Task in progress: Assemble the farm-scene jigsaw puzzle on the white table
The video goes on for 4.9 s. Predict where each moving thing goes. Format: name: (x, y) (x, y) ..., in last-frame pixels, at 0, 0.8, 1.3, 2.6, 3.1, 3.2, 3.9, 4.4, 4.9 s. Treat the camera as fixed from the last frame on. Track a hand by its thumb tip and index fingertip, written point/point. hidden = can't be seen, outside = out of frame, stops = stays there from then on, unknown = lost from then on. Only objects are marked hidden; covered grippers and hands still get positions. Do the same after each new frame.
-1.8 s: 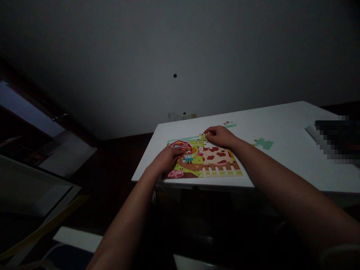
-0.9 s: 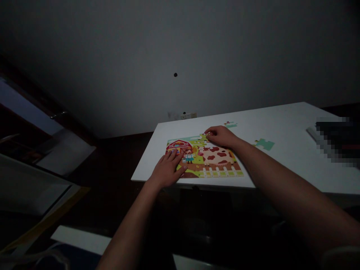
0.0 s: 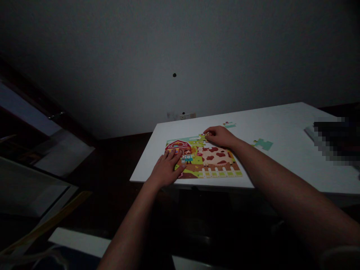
left hand: (186, 165)/(182, 151) (184, 166)/(180, 153) (184, 166)/(181, 152) (176, 168)/(180, 157) stops

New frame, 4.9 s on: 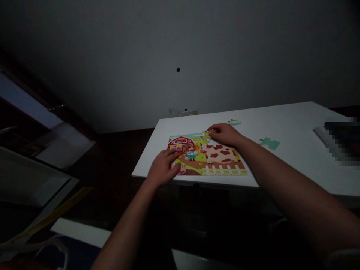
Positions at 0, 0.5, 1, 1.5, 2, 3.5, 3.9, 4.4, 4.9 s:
left hand: (178, 164)/(181, 153) (178, 166)/(182, 154) (179, 166)/(182, 153) (178, 165)/(182, 151) (188, 160)/(188, 151) (168, 152)/(163, 149) (168, 153)/(165, 153) (170, 157)/(168, 155) (168, 160)/(169, 158)

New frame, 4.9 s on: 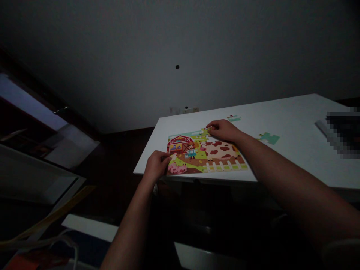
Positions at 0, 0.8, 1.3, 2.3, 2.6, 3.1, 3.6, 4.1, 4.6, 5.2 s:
yellow-green puzzle piece with dark spots: (205, 131) (208, 129) (206, 132) (208, 126) (216, 120) (209, 124) (208, 126) stops
puzzle piece with chicken picture: (173, 158) hidden hidden (168, 152) stops
left hand: (169, 157)/(169, 156) (186, 154)/(179, 143) (191, 140)/(185, 134) (185, 129)/(189, 128) (185, 127)/(188, 128) (186, 127)/(188, 128) (186, 128)/(188, 128) (186, 129)/(189, 130) stops
right hand: (209, 132)/(206, 130) (211, 128)/(208, 126) (210, 131)/(207, 131) (212, 123)/(211, 123) (219, 118)/(219, 117) (212, 122)/(213, 121) (214, 124)/(212, 123) (211, 126)/(210, 126) stops

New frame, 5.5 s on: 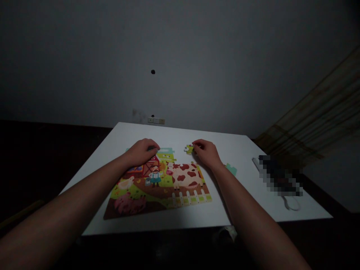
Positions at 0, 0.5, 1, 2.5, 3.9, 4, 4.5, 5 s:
light blue puzzle piece with cloud and red detail: (203, 142) (203, 142) (202, 143) (197, 145) (192, 145) stops
green grass puzzle piece: hidden (221, 174) (221, 174) (221, 174) (221, 174) (221, 174) (219, 172) (177, 148)
right hand: (195, 146)/(191, 144) (229, 131)/(224, 127) (199, 147)/(203, 145) (198, 139)/(196, 137) (218, 130)/(212, 127) (221, 155)/(214, 146) (227, 179)/(218, 171) (178, 147)/(176, 144)

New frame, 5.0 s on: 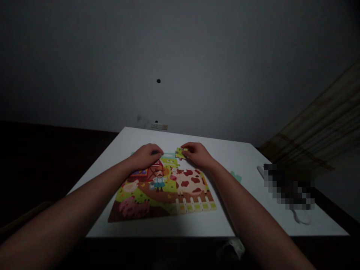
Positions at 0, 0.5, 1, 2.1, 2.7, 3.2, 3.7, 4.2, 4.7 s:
green grass puzzle piece: (181, 153) (180, 154) (181, 161) stops
teal sky puzzle piece: (236, 177) (236, 177) (236, 177) (236, 177) (207, 153) (190, 153) (189, 154) (181, 152) (181, 154)
right hand: (181, 152)/(179, 149) (181, 154)/(178, 151) (184, 162)/(179, 159) (221, 161)/(218, 154) (207, 153)/(205, 154) (189, 154)/(186, 150) (188, 154)/(184, 151) (183, 152)/(179, 149) (184, 153)/(180, 150)

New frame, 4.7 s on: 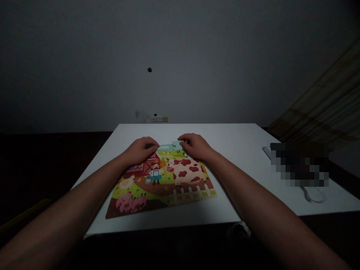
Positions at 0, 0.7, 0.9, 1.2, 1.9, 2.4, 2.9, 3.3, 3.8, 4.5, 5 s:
yellow-green puzzle piece with dark spots: hidden hidden hidden (193, 146) (193, 147) (192, 148) (193, 147) (192, 148) (192, 150) (191, 152) (191, 153)
light blue puzzle piece with cloud and red detail: hidden hidden hidden (192, 140) (190, 141) (189, 141) (189, 140) (189, 142) (189, 144) (189, 145) (189, 147)

